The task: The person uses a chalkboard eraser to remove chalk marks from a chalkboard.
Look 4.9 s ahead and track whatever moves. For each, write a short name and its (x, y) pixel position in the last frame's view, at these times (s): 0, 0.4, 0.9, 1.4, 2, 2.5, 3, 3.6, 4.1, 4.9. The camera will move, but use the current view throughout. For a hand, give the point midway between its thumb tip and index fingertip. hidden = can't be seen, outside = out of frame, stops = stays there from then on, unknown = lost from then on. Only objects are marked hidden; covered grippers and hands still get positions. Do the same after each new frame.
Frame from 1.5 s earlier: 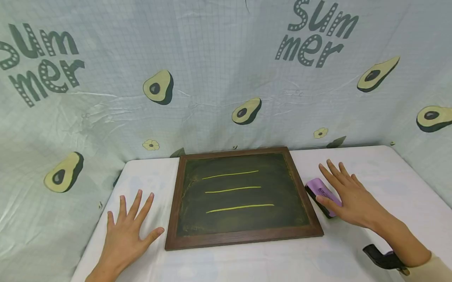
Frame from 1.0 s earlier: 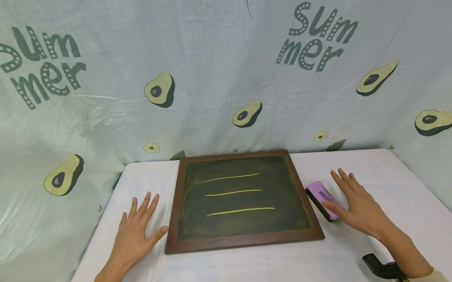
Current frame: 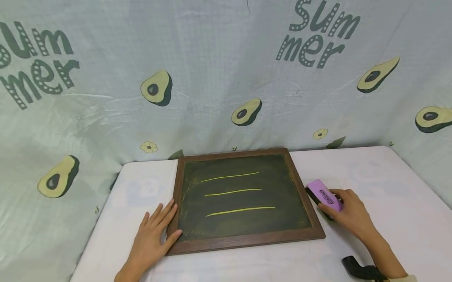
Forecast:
purple chalkboard eraser: (324, 197) (325, 197) (320, 190) (291, 173) (272, 168) (265, 167) (251, 168) (232, 170) (213, 172) (206, 175)
right hand: (321, 198) (323, 197) (317, 190) (290, 176) (271, 171) (263, 170) (249, 171) (231, 173) (213, 176) (206, 178)

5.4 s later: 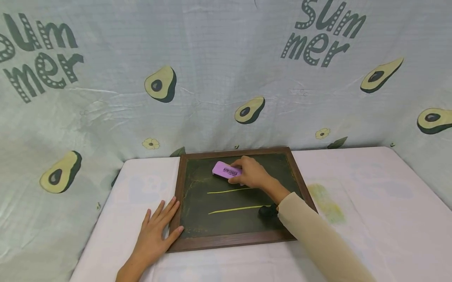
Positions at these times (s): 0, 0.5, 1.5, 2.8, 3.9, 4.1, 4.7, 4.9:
purple chalkboard eraser: (227, 172) (269, 167) (271, 171) (239, 178) (207, 182) (203, 184) (228, 182) (243, 180)
right hand: (226, 174) (266, 170) (268, 174) (238, 182) (207, 186) (203, 188) (228, 185) (243, 184)

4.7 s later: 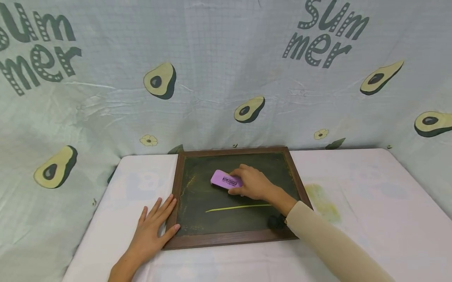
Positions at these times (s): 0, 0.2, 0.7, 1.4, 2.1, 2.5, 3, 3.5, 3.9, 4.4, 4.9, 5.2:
purple chalkboard eraser: (226, 181) (242, 180) (275, 178) (275, 179) (248, 179) (228, 181) (200, 186) (201, 192) (225, 184) (265, 193) (278, 196) (272, 197)
right hand: (226, 185) (241, 183) (273, 182) (272, 181) (245, 181) (225, 183) (199, 189) (201, 194) (224, 187) (261, 194) (275, 199) (267, 200)

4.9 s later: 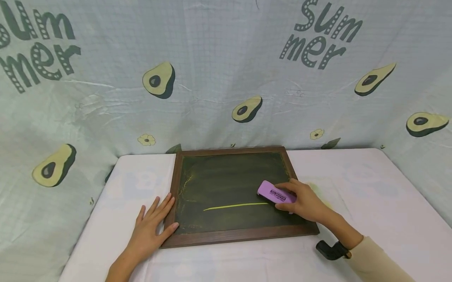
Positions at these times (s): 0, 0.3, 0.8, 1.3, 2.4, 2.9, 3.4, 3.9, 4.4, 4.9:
purple chalkboard eraser: (275, 194) (269, 196) (248, 197) (224, 200) (188, 202) (191, 186) (211, 180) (265, 186) (264, 189) (209, 203)
right hand: (272, 197) (264, 198) (244, 199) (220, 202) (186, 203) (188, 188) (209, 182) (260, 188) (259, 191) (207, 204)

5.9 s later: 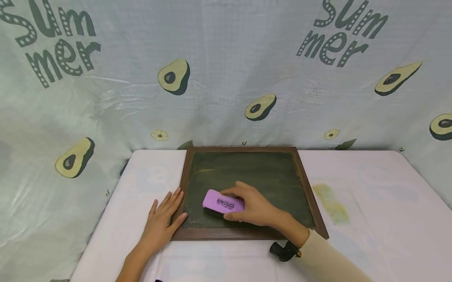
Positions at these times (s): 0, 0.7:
purple chalkboard eraser: (222, 204) (320, 189)
right hand: (219, 206) (310, 190)

